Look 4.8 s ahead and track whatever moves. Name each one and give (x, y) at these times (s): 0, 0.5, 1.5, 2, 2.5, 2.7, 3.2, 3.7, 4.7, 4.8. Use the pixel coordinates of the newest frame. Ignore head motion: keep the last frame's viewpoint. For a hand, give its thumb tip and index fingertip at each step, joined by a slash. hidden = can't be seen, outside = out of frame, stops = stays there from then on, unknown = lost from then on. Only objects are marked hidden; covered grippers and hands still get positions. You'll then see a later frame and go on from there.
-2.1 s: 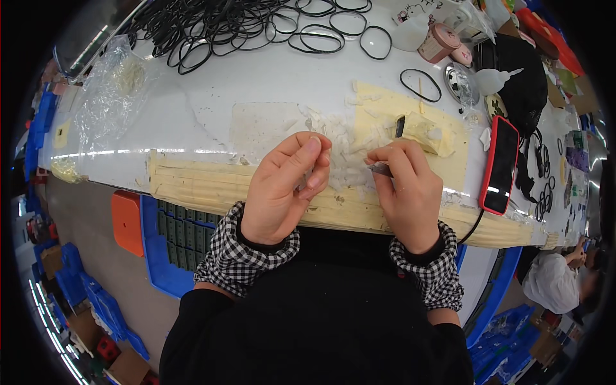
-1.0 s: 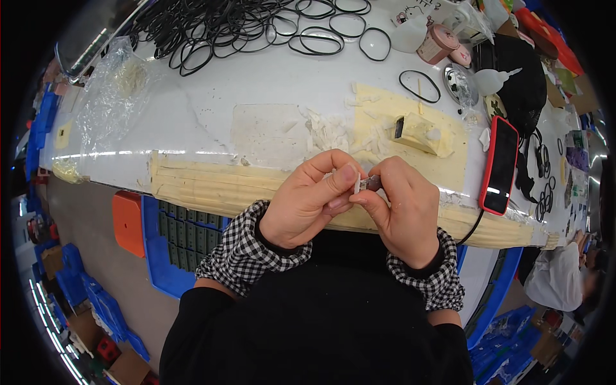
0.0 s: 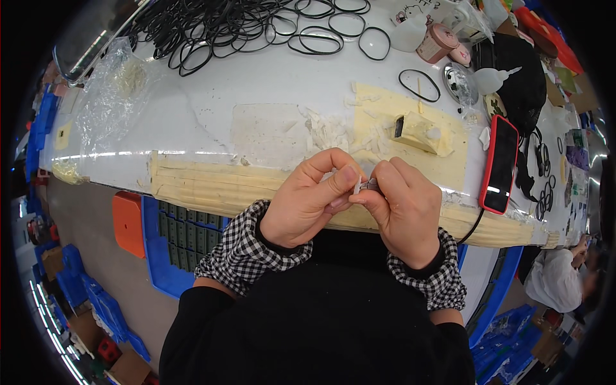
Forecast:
small metal blade: (371, 183) (371, 183) (404, 177) (365, 180) (390, 207) (383, 217) (385, 197) (379, 197) (373, 202) (373, 202)
handful of small white plastic pieces: hidden hidden (307, 171) (292, 176) hidden hidden hidden (333, 186) (329, 187) (328, 187)
small white plastic piece: hidden hidden hidden hidden (368, 175) (365, 173) (370, 200) (366, 201) (361, 204) (361, 204)

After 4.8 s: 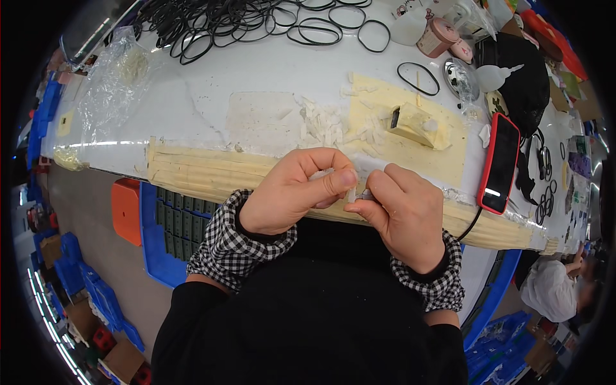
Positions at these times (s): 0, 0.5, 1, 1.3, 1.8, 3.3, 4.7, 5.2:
small metal blade: (366, 193) (357, 176) (362, 172) (396, 181) (378, 173) (366, 187) (356, 168) (382, 178)
handful of small white plastic pieces: (320, 175) (294, 157) (302, 171) hidden hidden (319, 171) (293, 170) hidden
small white plastic piece: hidden hidden hidden hidden (355, 175) (350, 187) hidden hidden
left hand: (350, 170)/(349, 187) (295, 122)/(315, 133) (316, 133)/(329, 143) (343, 152)/(357, 157) (346, 150)/(351, 172) (344, 164)/(345, 183) (306, 132)/(323, 137) (339, 144)/(346, 148)
right hand: (346, 208)/(378, 191) (356, 182)/(366, 174) (360, 179)/(370, 170) (378, 173)/(384, 166) (349, 193)/(375, 174) (340, 202)/(374, 189) (363, 170)/(358, 163) (361, 171)/(366, 160)

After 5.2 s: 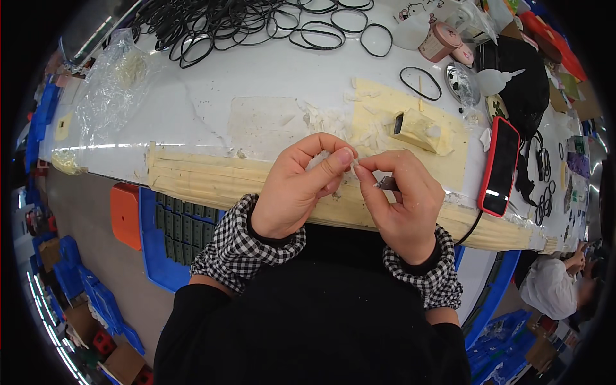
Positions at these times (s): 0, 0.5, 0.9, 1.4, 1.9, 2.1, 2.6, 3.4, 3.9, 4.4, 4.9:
small metal blade: (386, 184) (368, 179) (366, 184) (365, 189) (364, 191) (364, 191) (387, 186) (387, 180) (382, 182) (371, 184) (367, 188)
small white plastic piece: (354, 166) (354, 183) (352, 187) (351, 191) (351, 193) (352, 193) (347, 176) hidden hidden hidden hidden
left hand: (343, 151)/(350, 155) (348, 156)/(350, 177) (351, 163)/(348, 183) (351, 165)/(347, 188) (351, 166)/(346, 188) (349, 167)/(347, 189) (339, 156)/(342, 172) (327, 147)/(337, 155) (340, 155)/(348, 175) (345, 165)/(349, 181) (346, 166)/(348, 179)
right hand: (365, 178)/(371, 167) (343, 197)/(371, 179) (342, 200)/(376, 186) (341, 204)/(372, 191) (340, 204)/(374, 191) (340, 207)/(366, 191) (361, 191)/(384, 187) (370, 176)/(379, 171) (351, 199)/(376, 180) (345, 197)/(375, 185) (345, 200)/(372, 188)

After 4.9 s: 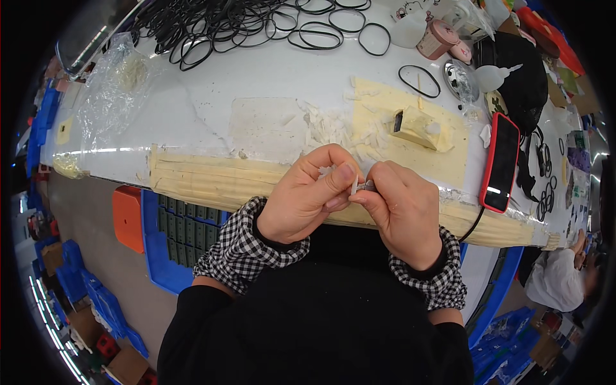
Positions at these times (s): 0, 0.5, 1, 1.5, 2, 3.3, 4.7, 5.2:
small metal blade: (368, 186) (368, 187) (368, 187) (370, 186) (371, 186) (351, 177) (365, 184) (364, 187)
right hand: (346, 198)/(373, 186) (347, 198)/(378, 188) (346, 199)/(378, 190) (347, 199)/(378, 187) (348, 200)/(379, 188) (363, 176)/(366, 166) (339, 201)/(372, 187) (341, 201)/(370, 188)

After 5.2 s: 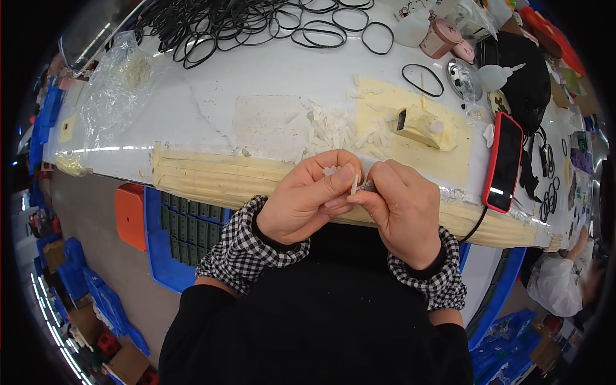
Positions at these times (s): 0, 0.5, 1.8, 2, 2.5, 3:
small metal blade: (368, 185) (367, 185) (373, 161) (405, 178) (388, 184) (371, 183)
handful of small white plastic pieces: (329, 171) hidden (301, 169) (314, 158) (328, 167) (329, 170)
right hand: (344, 199)/(373, 186) (343, 200)/(374, 187) (371, 166)/(381, 159) (377, 173)/(389, 167) (346, 203)/(370, 178) (343, 200)/(375, 184)

